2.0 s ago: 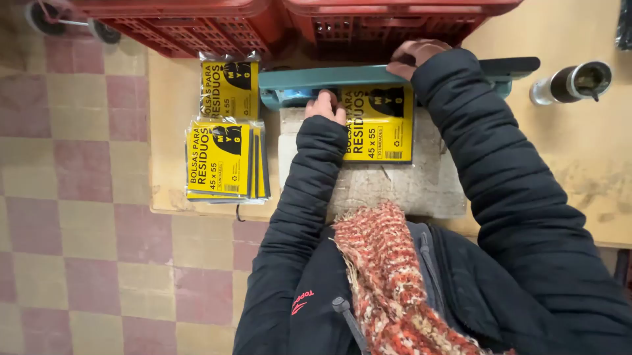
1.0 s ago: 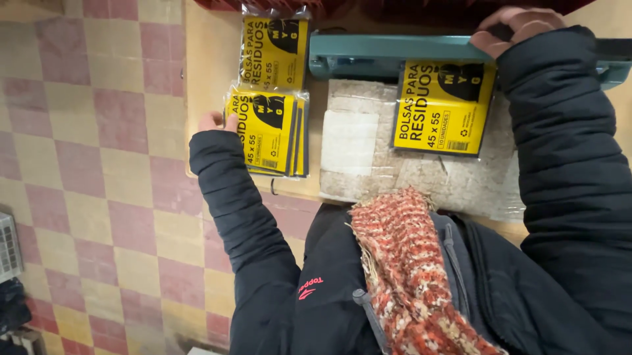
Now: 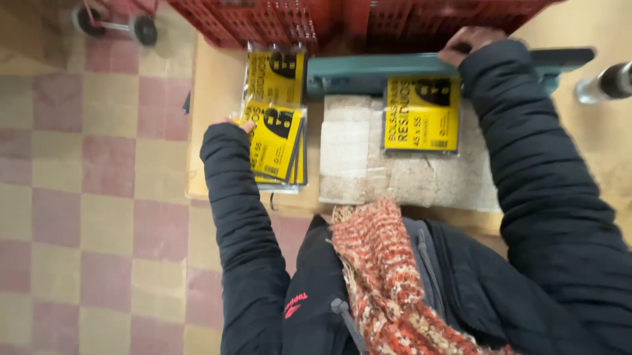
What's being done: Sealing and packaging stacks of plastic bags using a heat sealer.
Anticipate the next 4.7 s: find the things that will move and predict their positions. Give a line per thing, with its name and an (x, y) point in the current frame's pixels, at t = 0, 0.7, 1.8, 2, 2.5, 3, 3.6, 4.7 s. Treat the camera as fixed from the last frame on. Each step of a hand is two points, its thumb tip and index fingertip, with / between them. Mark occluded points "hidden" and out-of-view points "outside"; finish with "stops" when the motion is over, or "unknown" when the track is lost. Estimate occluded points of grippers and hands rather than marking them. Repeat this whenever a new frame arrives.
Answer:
teal heat sealer lever: (444, 63) (455, 44) (455, 44) (455, 44) (455, 44) (430, 59) (445, 64) (467, 68)
yellow trash bag packet: (422, 115) (431, 111) (563, 129) stops
yellow trash bag packet: (272, 141) (308, 120) (402, 116) (402, 109) (406, 109) (409, 110) (427, 118) (427, 118)
yellow trash bag packet: hidden hidden (247, 143) (247, 143) (247, 143) (247, 143) (252, 160) (270, 149)
left hand: (251, 125)/(236, 128) (271, 113)/(275, 106) (364, 95)/(359, 92) (366, 90)/(371, 72) (369, 86)/(366, 73) (374, 88)/(367, 85) (232, 153)/(216, 150) (237, 148)/(236, 141)
right hand: (439, 58)/(448, 49) (449, 101)/(463, 91) (440, 80)/(445, 78) (443, 71)/(451, 66) (434, 58)/(434, 55) (423, 55)/(431, 44) (442, 60)/(448, 53) (452, 58)/(457, 52)

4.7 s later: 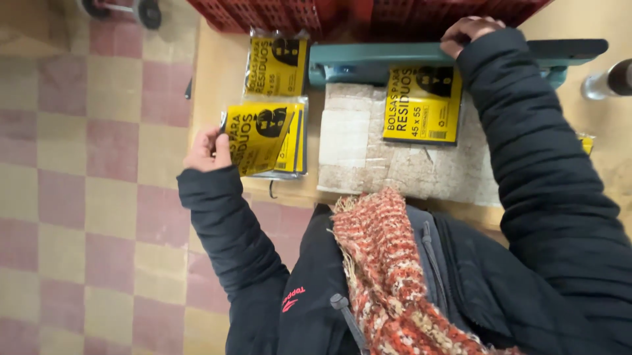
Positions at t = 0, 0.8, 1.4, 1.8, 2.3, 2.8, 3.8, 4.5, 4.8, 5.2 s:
teal heat sealer lever: (454, 52) (464, 22) (464, 22) (464, 22) (464, 22) (426, 58) (435, 52) (452, 38) stops
yellow trash bag packet: (423, 105) (491, 113) (553, 134) stops
yellow trash bag packet: (257, 138) (300, 123) (382, 125) (393, 111) (400, 108) (401, 113) (407, 111) (405, 106) (405, 106) (533, 151)
yellow trash bag packet: hidden (263, 127) (263, 127) (263, 127) (263, 127) (263, 127) (251, 147) (258, 146) (252, 142) (296, 119)
left hand: (222, 137)/(222, 130) (263, 125)/(261, 119) (337, 119)/(338, 111) (358, 95)/(353, 96) (363, 93)/(356, 91) (366, 95)/(360, 97) (222, 144)/(217, 146) (224, 140)/(222, 142) (215, 136)/(214, 136) (243, 135)/(241, 135)
right hand: (443, 43)/(449, 36) (512, 111)/(524, 96) (482, 136)/(491, 104) (424, 90)/(437, 80) (436, 80)/(444, 64) (421, 55)/(424, 43) (430, 54)/(432, 51) (430, 88)/(435, 91) (430, 97)/(444, 91) (565, 142)/(576, 132)

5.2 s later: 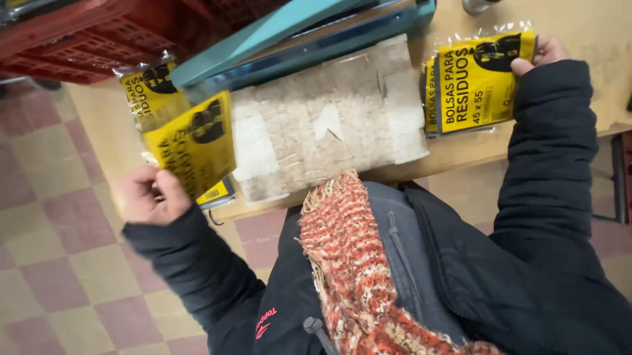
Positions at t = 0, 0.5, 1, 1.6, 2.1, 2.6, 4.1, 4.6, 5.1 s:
teal heat sealer lever: (311, 12) (311, 12) (311, 12) outside (319, 22) (310, 23) (301, 17) stops
yellow trash bag packet: (194, 146) (339, 116) (317, 84) (321, 76) (316, 85) (316, 85) (322, 85) (463, 88) (491, 68)
yellow trash bag packet: hidden (193, 164) (193, 164) (193, 164) (193, 164) (203, 169) (193, 164) (175, 172) (183, 159)
left hand: (159, 172)/(158, 173) (292, 116)/(289, 109) (276, 69)/(268, 77) (280, 65)/(275, 72) (275, 80)/(270, 89) (175, 171)/(161, 175) (154, 166)/(148, 165) (135, 174)/(130, 173) (151, 164)/(147, 164)
right hand: (515, 61)/(523, 47) (376, 87)/(369, 73) (347, 30)/(353, 23) outside (331, 20)/(332, 8) (336, 18)/(340, 14) (355, 56)/(362, 42) (501, 61)/(512, 49) unknown

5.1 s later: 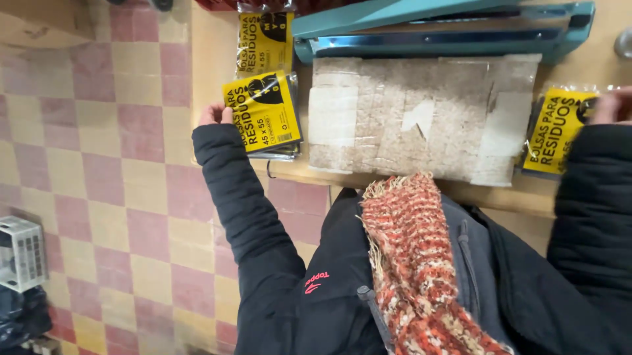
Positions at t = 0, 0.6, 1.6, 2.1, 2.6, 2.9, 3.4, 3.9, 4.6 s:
teal heat sealer lever: (449, 3) (449, 3) (449, 3) (457, 17) (465, 11) (468, 9) (473, 17) outside outside
yellow trash bag packet: (261, 112) (406, 104) (429, 79) (420, 81) (429, 77) (429, 77) (429, 77) (429, 77) (576, 116)
yellow trash bag packet: hidden (273, 116) (273, 116) (273, 116) (276, 121) (275, 124) (280, 118) (270, 102) (367, 87)
left hand: (229, 108)/(226, 107) (364, 91)/(360, 84) (383, 50)/(374, 54) (385, 54)/(375, 59) (265, 97)/(254, 99) (251, 114)/(239, 114) (253, 109)/(250, 113) (247, 104)/(245, 106) (318, 100)/(314, 100)

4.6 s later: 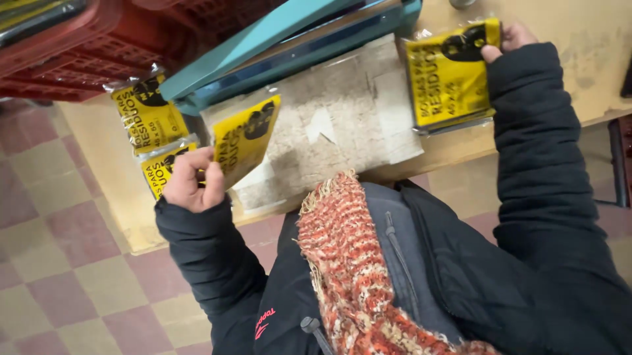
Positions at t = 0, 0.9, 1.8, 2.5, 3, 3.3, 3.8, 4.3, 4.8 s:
teal heat sealer lever: (296, 18) (296, 18) (309, 38) (317, 34) (318, 32) (328, 22) (322, 10) stops
yellow trash bag packet: (452, 76) (468, 77) (468, 77) (468, 77) (468, 77) (468, 77) (468, 77) (468, 77) hidden
yellow trash bag packet: (245, 138) (310, 101) (310, 97) (302, 90) (302, 90) (302, 90) (302, 90) (342, 78) (463, 89)
yellow trash bag packet: (166, 173) (166, 173) (166, 173) (190, 180) (195, 179) (200, 167) (205, 171) (196, 172) (174, 169)
left hand: (211, 161)/(207, 163) (270, 94)/(265, 96) (276, 87)/(268, 87) (179, 176)/(161, 177) (172, 171)/(163, 173) (171, 161)/(167, 162) (186, 169)/(179, 177) (165, 173)/(160, 178) (148, 183)/(143, 185)
right hand: (482, 51)/(488, 37) (335, 47)/(342, 41) (306, 29)/(312, 15) (314, 26)/(319, 17) (311, 22)/(317, 14) (318, 15)/(322, 11) (336, 30)/(339, 32) (375, 58)/(386, 39) (465, 68)/(486, 46)

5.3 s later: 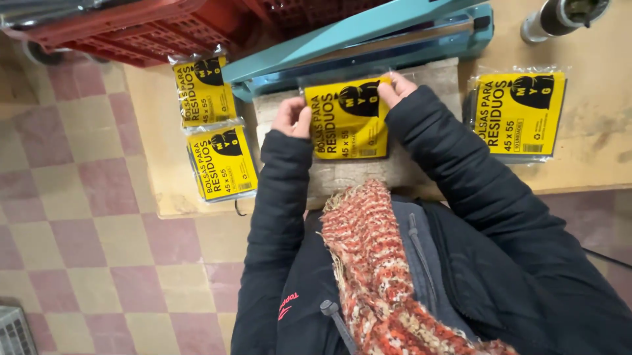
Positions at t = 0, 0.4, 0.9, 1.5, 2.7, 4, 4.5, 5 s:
teal heat sealer lever: (380, 22) (380, 22) (380, 22) (372, 38) (382, 38) (358, 23) stops
yellow trash bag packet: (347, 119) (352, 102) (358, 94) (360, 95) (369, 95) hidden (537, 104) (537, 104)
yellow trash bag packet: (222, 163) (222, 163) (222, 163) (222, 163) (242, 159) (237, 146) (238, 147) (226, 137)
left hand: (306, 110)/(303, 103) (312, 86)/(306, 87) (317, 78)/(311, 78) (319, 86)/(313, 85) (216, 162)/(212, 167) (210, 147)/(205, 153) (209, 131)/(202, 134) (226, 148)/(215, 148)
right hand: (378, 87)/(372, 83) (378, 54)/(388, 51) (365, 36)/(375, 32) (364, 37)/(374, 25) (373, 34)/(380, 26) unknown

